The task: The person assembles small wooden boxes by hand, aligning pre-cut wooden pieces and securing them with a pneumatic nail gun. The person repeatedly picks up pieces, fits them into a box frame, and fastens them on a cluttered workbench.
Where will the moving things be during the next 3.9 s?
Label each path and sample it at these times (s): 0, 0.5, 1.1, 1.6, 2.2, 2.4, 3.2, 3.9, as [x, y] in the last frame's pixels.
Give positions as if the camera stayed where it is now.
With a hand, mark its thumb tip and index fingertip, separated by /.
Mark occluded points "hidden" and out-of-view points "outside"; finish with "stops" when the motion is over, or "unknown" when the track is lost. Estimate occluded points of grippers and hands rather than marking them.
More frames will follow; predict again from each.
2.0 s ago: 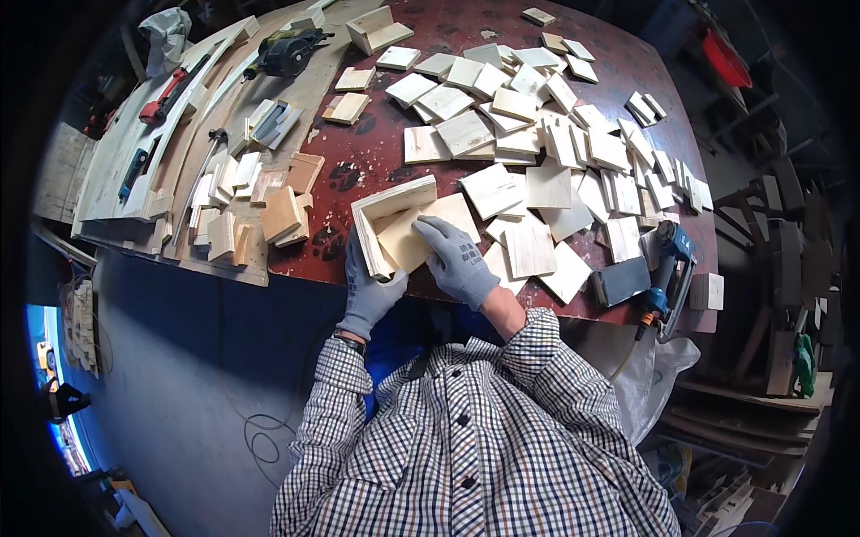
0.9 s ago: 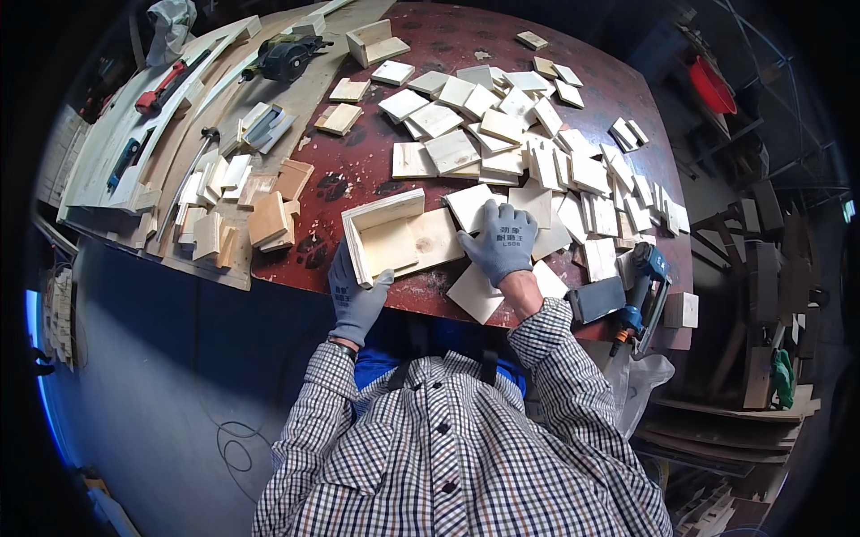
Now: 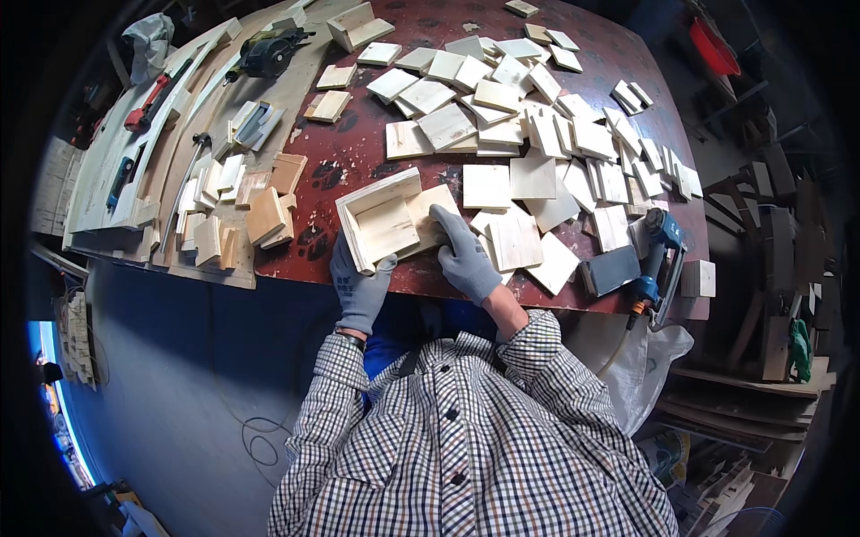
square wooden piece: [516, 242] [516, 242] [515, 242] [446, 235] [381, 220] stops
square wooden piece: [492, 262] [492, 262] [492, 262] [492, 262] [492, 262] [492, 262] [492, 262] [447, 241]
left hand: [396, 259]/[350, 226] [391, 259]/[348, 231] [388, 267]/[339, 238] [399, 255]/[353, 226] [397, 249]/[349, 221] [394, 246]/[346, 221] [382, 245]/[350, 236] [391, 245]/[348, 223]
right hand: [446, 247]/[436, 206] [485, 270]/[512, 232] [491, 274]/[532, 238] [433, 274]/[479, 213] [408, 240]/[411, 208] [408, 242]/[414, 201] [515, 303]/[566, 255] [460, 275]/[466, 218]

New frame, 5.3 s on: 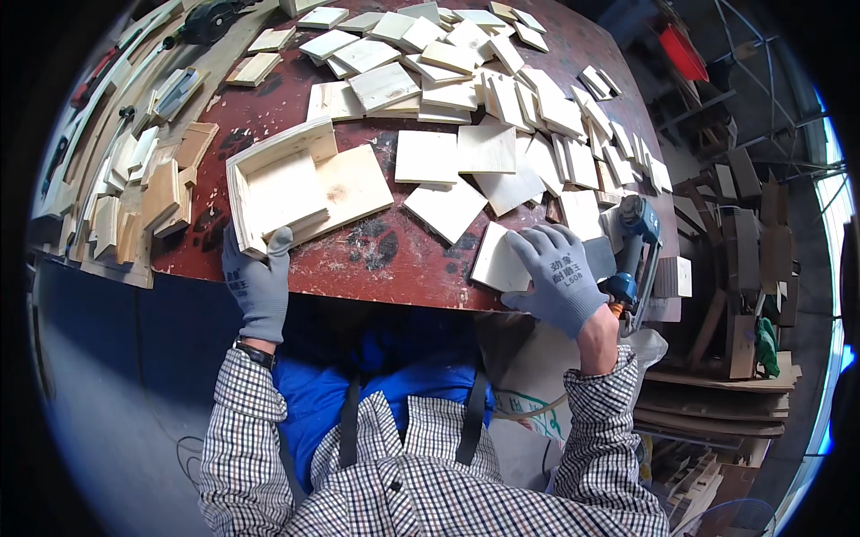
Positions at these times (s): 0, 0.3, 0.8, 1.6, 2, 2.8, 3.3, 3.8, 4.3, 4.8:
three-sided wooden corner frame: [298, 185] [299, 184] [302, 184] [293, 181] [267, 181] [298, 183] [302, 184] [267, 186] [295, 178] [292, 177]
square wooden piece: [503, 258] [519, 236] [431, 211] [289, 191] [266, 197] [272, 195] [272, 195] [272, 195] hidden hidden
square wooden piece: [426, 157] [426, 157] [426, 157] [426, 157] [426, 157] [412, 150] [418, 154] [294, 173] [282, 188] [275, 188]
left hand: [288, 227]/[258, 218] [292, 225]/[256, 213] [296, 229]/[251, 207] [299, 227]/[251, 201] [289, 230]/[248, 205] [288, 222]/[253, 213] [296, 226]/[250, 203] stops
right hand: [510, 297]/[513, 236] [549, 248]/[546, 225] [461, 234]/[457, 202] [311, 224]/[324, 157] [279, 229]/[272, 169] [388, 169]/[403, 128] [409, 172]/[417, 135] [298, 238]/[277, 182] [303, 207]/[315, 153] [298, 216]/[306, 158]

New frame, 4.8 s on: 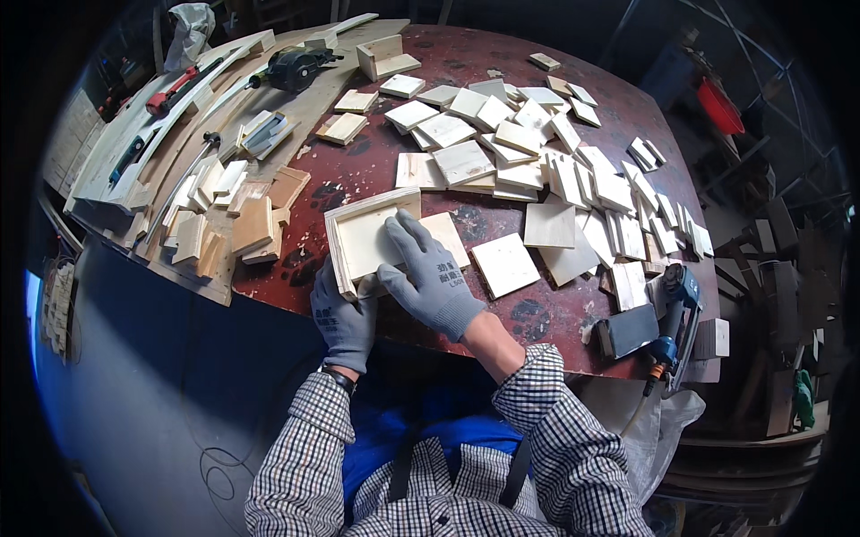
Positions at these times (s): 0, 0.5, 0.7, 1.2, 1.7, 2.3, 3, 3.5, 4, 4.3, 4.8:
three-sided wooden corner frame: [379, 235] [382, 242] [386, 241] [369, 233] [370, 235] [385, 244] [370, 250] [376, 250] [382, 252] [366, 247] [378, 243]
square wooden piece: [550, 224] [543, 223] [548, 223] [366, 238] [367, 238] [503, 220] [500, 240] stops
greyish square wooden piece: [570, 259] [570, 259] [570, 259] [570, 259] [570, 259] [570, 259] [560, 264] [541, 280] stops
square wooden piece: hidden hidden hidden [565, 216] [565, 216] [565, 216] [565, 216] [582, 227] [561, 241] [399, 245] [380, 241]
left hand: [377, 276]/[336, 253] [374, 275]/[336, 255] [376, 276]/[336, 253] [372, 274]/[336, 253] [370, 276]/[333, 255] [365, 278]/[342, 264] [335, 281]/[320, 269] [344, 280]/[326, 269] [358, 283]/[335, 269] [363, 285]/[340, 262] [369, 283]/[344, 261]
right hand: [387, 271]/[396, 221] [546, 251]/[557, 219] [553, 243]/[554, 220] [379, 269]/[373, 240] [381, 268]/[381, 230] [509, 247]/[517, 217] [534, 296]/[564, 263] [585, 240]/[594, 233] [603, 247]/[590, 236] [431, 283]/[425, 248] [388, 280]/[381, 247]

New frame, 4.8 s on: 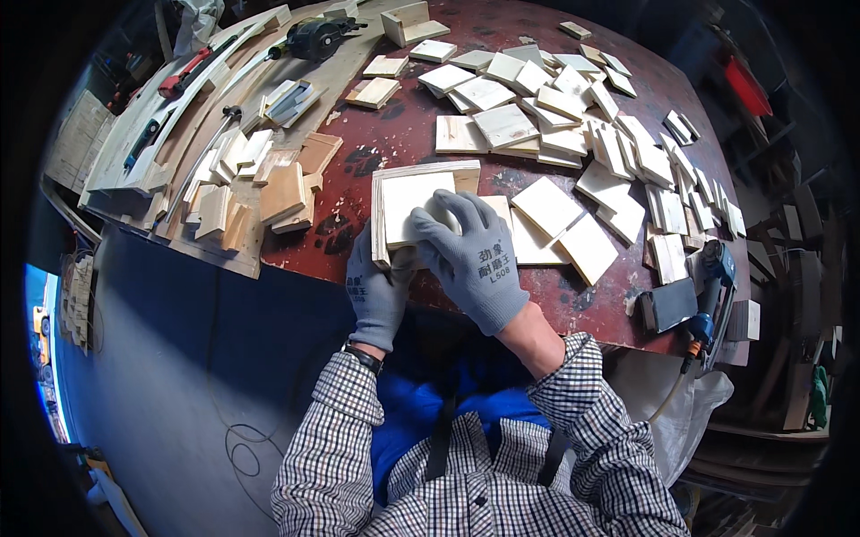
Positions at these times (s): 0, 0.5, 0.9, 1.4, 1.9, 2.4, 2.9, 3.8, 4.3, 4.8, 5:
three-sided wooden corner frame: [419, 205] [430, 212] [398, 192] [392, 200] [409, 212] [395, 214] [415, 204] [409, 207] [401, 206] [422, 215] [414, 216]
square wooden piece: [418, 205] [419, 208] [412, 202] [404, 206] [430, 191] [442, 193] [418, 204] [415, 208] [416, 199] [556, 216] [562, 218]
left hand: [411, 247]/[382, 226] [416, 249]/[380, 220] [403, 247]/[380, 221] [400, 245]/[379, 228] [407, 247]/[380, 225] [415, 249]/[377, 219] [416, 248]/[383, 218] [421, 249]/[382, 216] [405, 249]/[375, 225] [396, 252]/[370, 232] [390, 251]/[364, 233]
right hand: [433, 243]/[427, 208] [459, 236]/[455, 200] [397, 246]/[388, 206] [402, 243]/[403, 188] [444, 215]/[444, 185] [439, 242]/[429, 203] [421, 254]/[408, 218] [430, 244]/[418, 201] [435, 228]/[436, 198] [566, 234]/[569, 222] [606, 188]/[631, 157]

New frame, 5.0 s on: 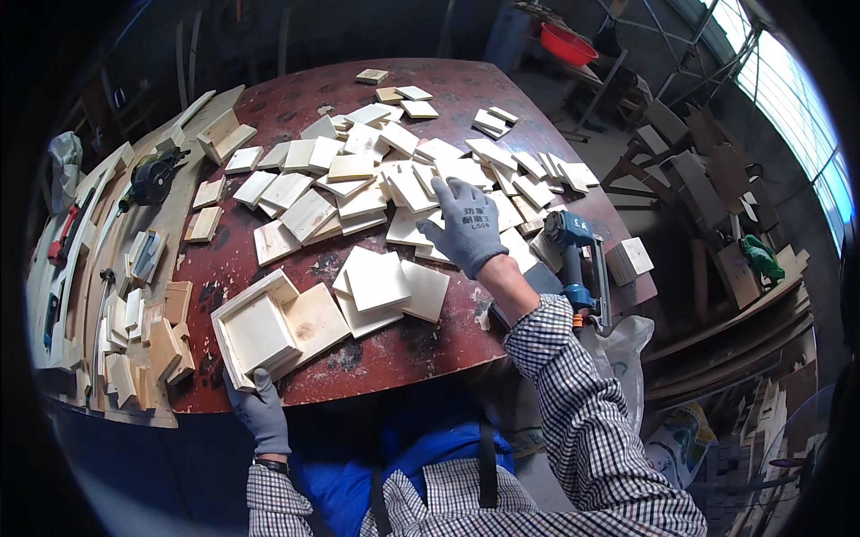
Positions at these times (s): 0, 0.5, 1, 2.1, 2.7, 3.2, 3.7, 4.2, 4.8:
right hand: [422, 227]/[435, 186] [423, 216]/[441, 171] [434, 198]/[431, 181] [509, 174]/[514, 169] [454, 256]/[442, 231] [460, 281]/[456, 215] [451, 278]/[461, 215] [447, 242]/[473, 191] [423, 251]/[446, 194]

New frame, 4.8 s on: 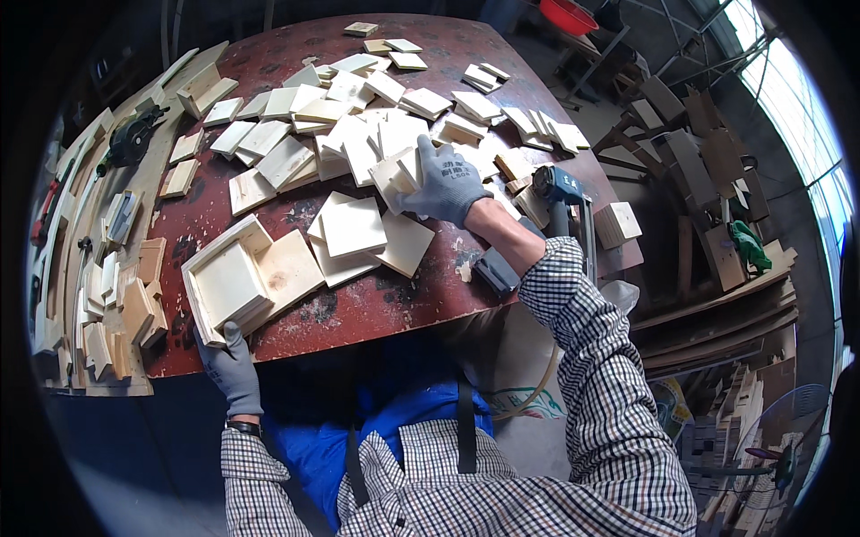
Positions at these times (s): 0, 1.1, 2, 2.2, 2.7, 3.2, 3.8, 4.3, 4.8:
three-sided wooden corner frame: [243, 278] [245, 279] [242, 280] [242, 281] [227, 299] [210, 333] [227, 325] [233, 313] [232, 321]
seamed square wooden piece: hidden [490, 117] [442, 175] stops
knotted square wooden piece: [574, 137] [574, 137] [574, 137] [574, 137] [574, 137] [561, 134] [570, 132] [570, 138] [495, 104]
left hand: [229, 322]/[211, 316] [228, 321]/[214, 317] [227, 325]/[208, 318] [227, 325]/[209, 318] [211, 342]/[199, 339] [195, 372]/[201, 365] [210, 368]/[198, 365] [217, 358]/[198, 353] [218, 365]/[196, 357]
right hand: [401, 199]/[428, 143] [510, 112]/[502, 110] [449, 210]/[443, 197] [453, 207]/[447, 196] [595, 130]/[589, 118] [560, 151]/[576, 134] [581, 141]/[576, 139] [570, 148]/[571, 147] [509, 107]/[505, 106]

